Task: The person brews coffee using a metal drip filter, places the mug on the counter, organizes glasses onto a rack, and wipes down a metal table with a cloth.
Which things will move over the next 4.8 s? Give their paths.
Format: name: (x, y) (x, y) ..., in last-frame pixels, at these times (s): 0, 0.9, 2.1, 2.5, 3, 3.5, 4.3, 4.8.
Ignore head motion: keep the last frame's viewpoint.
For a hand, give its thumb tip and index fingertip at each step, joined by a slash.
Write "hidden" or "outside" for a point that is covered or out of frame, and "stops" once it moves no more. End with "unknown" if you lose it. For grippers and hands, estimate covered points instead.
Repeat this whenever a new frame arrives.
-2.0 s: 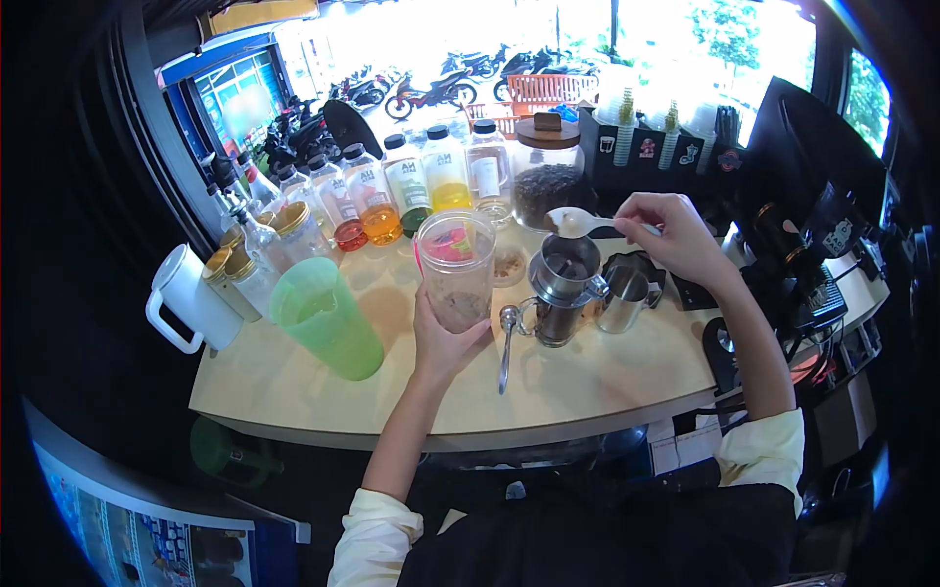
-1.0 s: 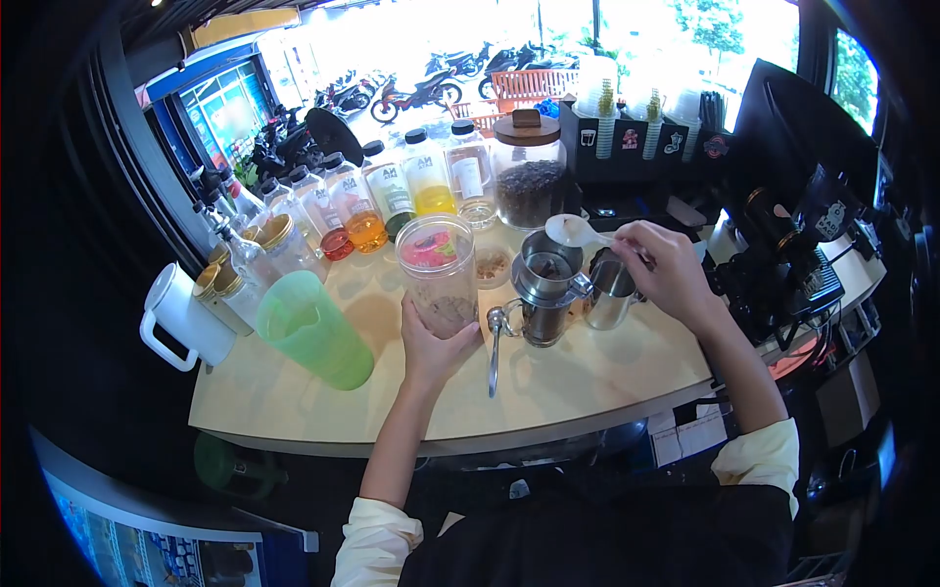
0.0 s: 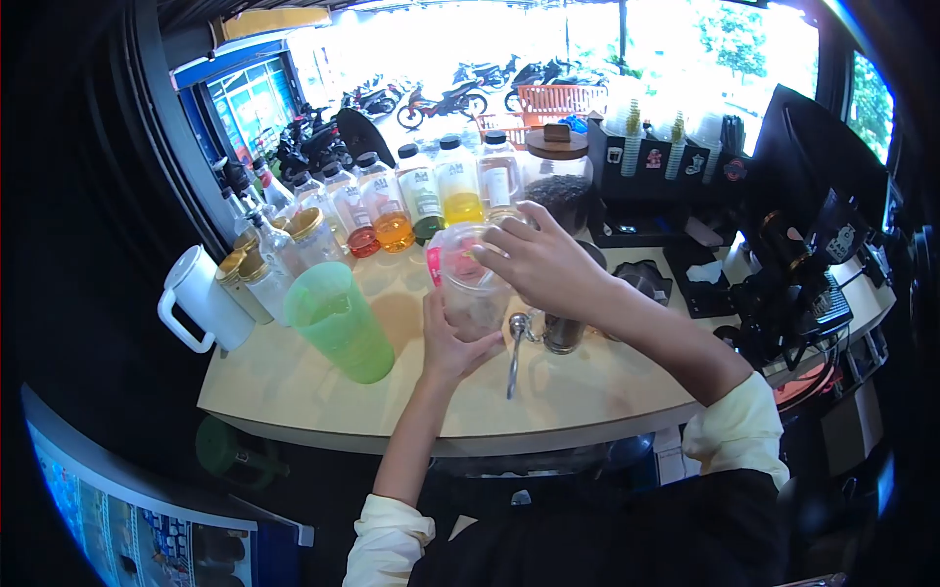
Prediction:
clear plastic jar: (473, 286) (474, 270) stops
stainless steel pitcher: (629, 285) (630, 307) (664, 256) (643, 209) (629, 196) stops
left hand: (495, 331)/(450, 282) (543, 316)/(525, 286) (588, 305)/(562, 247) (588, 292)/(563, 233) (590, 287)/(569, 225) (589, 290)/(566, 229) (596, 296)/(570, 234) (600, 296)/(572, 238)
right hand: (509, 264)/(485, 251) (655, 299)/(652, 306) (690, 242)/(693, 252) (651, 184)/(662, 190) (624, 178)/(640, 176) (619, 179)/(632, 177) (623, 183)/(636, 175) (619, 182)/(629, 171)

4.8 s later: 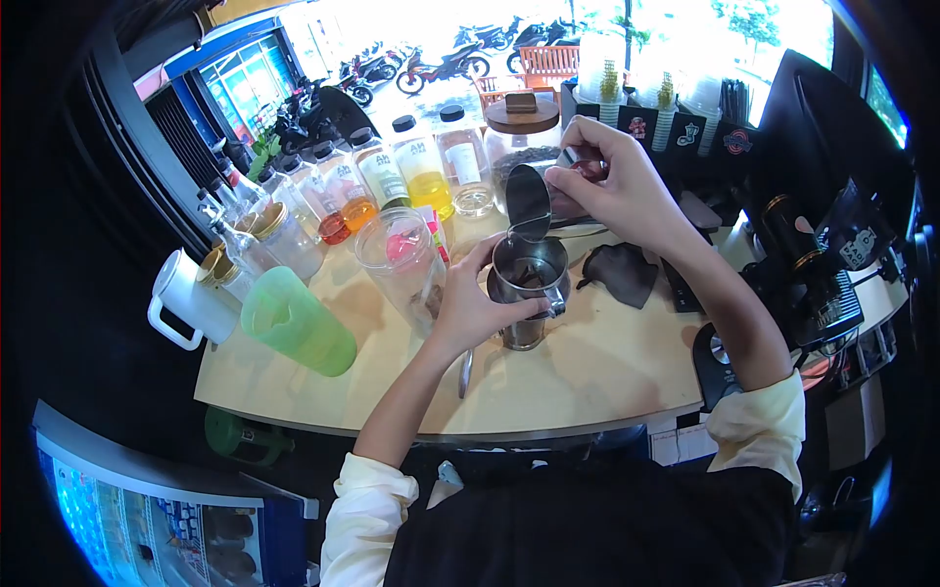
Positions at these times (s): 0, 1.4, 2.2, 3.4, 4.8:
metal drip coffee filter: (529, 270) (525, 271) (525, 275) (515, 271) (501, 241)
stainless steel pitcher: (549, 201) (560, 202) (553, 211) (553, 204) (616, 313)
left hand: (543, 303)/(515, 232) (542, 301)/(511, 232) (544, 303)/(509, 233) (535, 298)/(503, 226) (524, 265)/(481, 209)
right hand: (553, 172)/(570, 155) (566, 172)/(586, 157) (554, 179)/(577, 169) (558, 170)/(586, 162) (639, 288)/(650, 292)

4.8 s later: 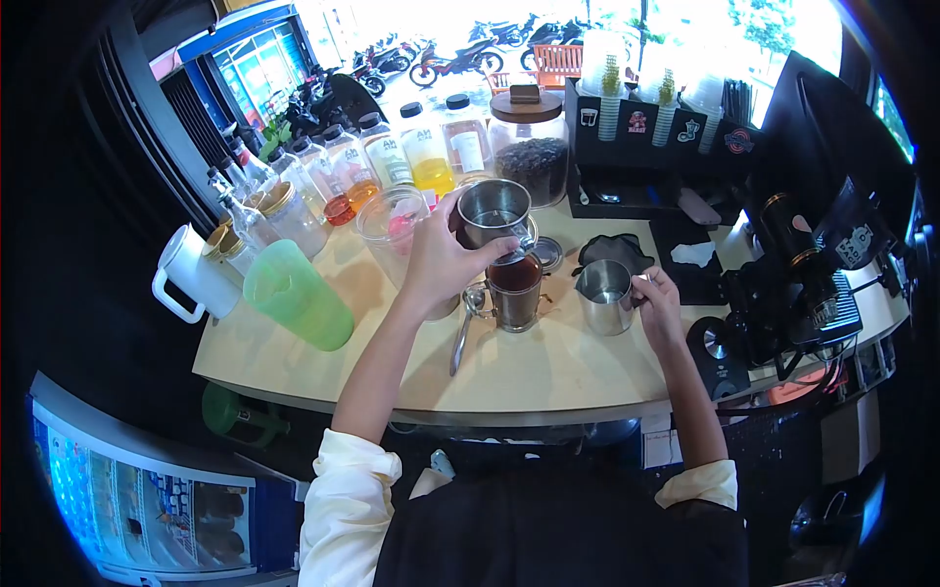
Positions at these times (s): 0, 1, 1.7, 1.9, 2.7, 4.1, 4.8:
metal drip coffee filter: (493, 217) (501, 238) stops
stainless steel pitcher: (607, 296) (586, 319) stops
long metal spoon: (466, 327) (466, 327) (447, 339) (467, 339) (518, 244) (530, 267) (528, 262)
left hand: (516, 242)/(477, 189) (516, 266)/(485, 201) (514, 268)/(484, 202) (515, 263)/(485, 195) (507, 275)/(499, 201) (507, 269)/(495, 194) unknown
right hand: (632, 276)/(643, 281) (526, 366)/(520, 353) (472, 354)/(459, 347) (494, 356)/(489, 345) (571, 278)/(545, 258) (585, 301)/(557, 283) (580, 307)/(553, 285)

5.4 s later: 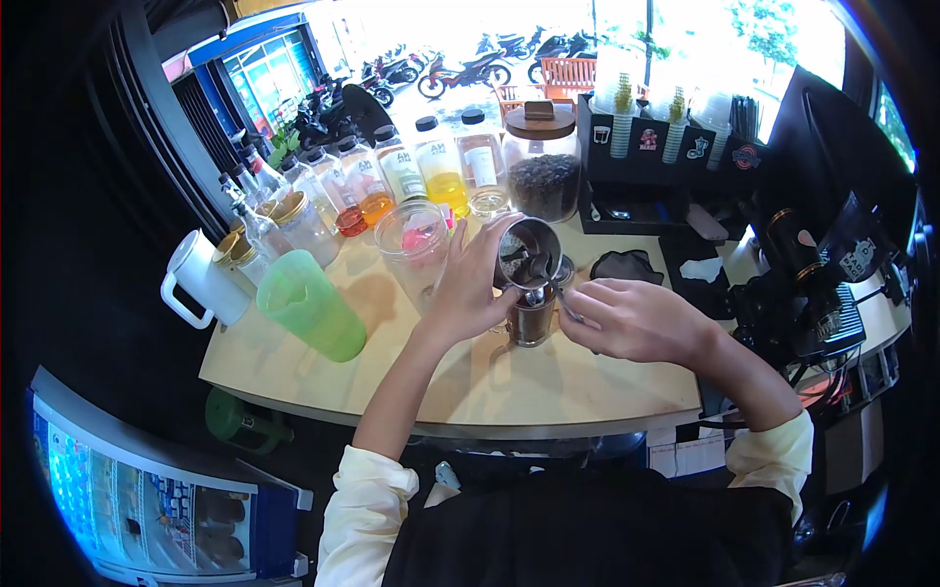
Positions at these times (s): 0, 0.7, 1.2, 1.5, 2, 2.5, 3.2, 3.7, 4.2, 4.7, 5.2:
right hand: (591, 323)/(579, 312) (592, 322)/(569, 299) (588, 304)/(575, 285) (595, 306)/(581, 288) (593, 315)/(569, 299) (595, 313)/(566, 297) (598, 315)/(578, 298) (600, 326)/(578, 306) (600, 329)/(574, 313) (599, 329)/(583, 313) (590, 343)/(578, 328)

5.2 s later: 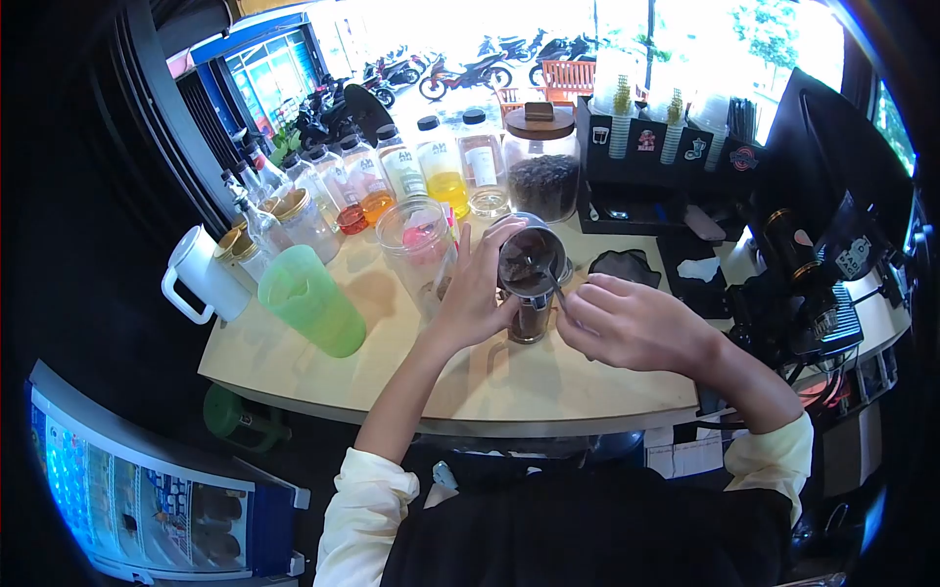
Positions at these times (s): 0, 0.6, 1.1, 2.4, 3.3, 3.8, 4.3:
metal drip coffee filter: (532, 258) (531, 258) (526, 256) (514, 242) (527, 251) stops
stainless steel pitcher: (603, 329) (603, 329) (603, 329) (603, 329) (629, 305) (626, 289) (602, 180)
long metal spoon: (557, 289) (555, 288) (551, 300) (587, 342) (572, 345) stops
left hand: (524, 287)/(521, 220) (525, 288)/(519, 219) (522, 288)/(512, 218) (533, 267)/(498, 207) (542, 280)/(511, 216) stops
right hand: (587, 336)/(575, 320) (590, 328)/(571, 308) (593, 334)/(568, 313) (607, 371)/(592, 352) (659, 301)/(662, 285) (650, 284)/(649, 296) (638, 185)/(646, 193)

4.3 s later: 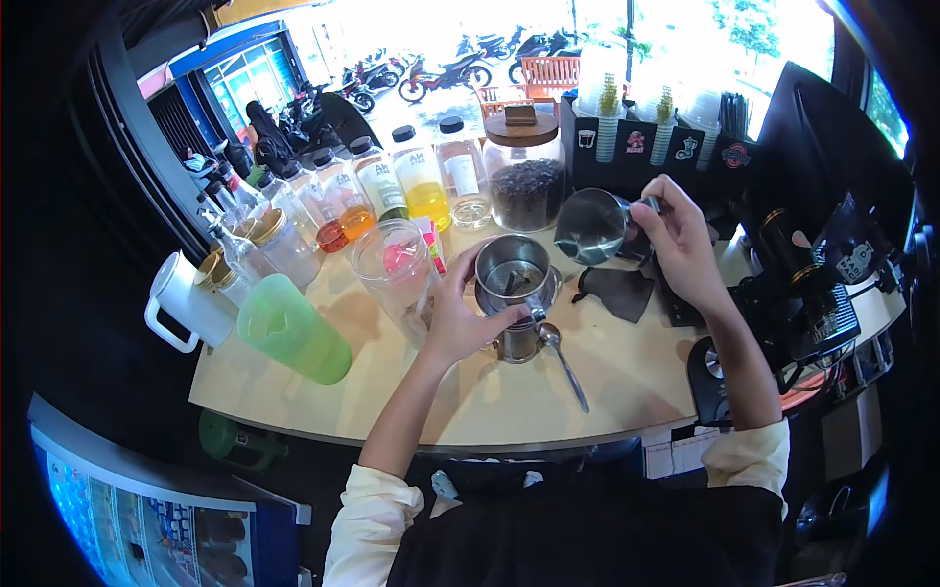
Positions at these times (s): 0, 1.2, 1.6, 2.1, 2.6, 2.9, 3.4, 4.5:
stainless steel pitcher: (602, 229) (526, 207) (541, 210) (559, 214) (539, 228) (542, 226) (557, 231) (556, 244)
right hand: (633, 202)/(641, 209) (543, 193)/(564, 184) (552, 192)/(576, 182) (580, 191)/(603, 181) (548, 201)/(576, 187) (556, 196)/(575, 180) (569, 193)/(583, 178) (553, 210)/(569, 191)

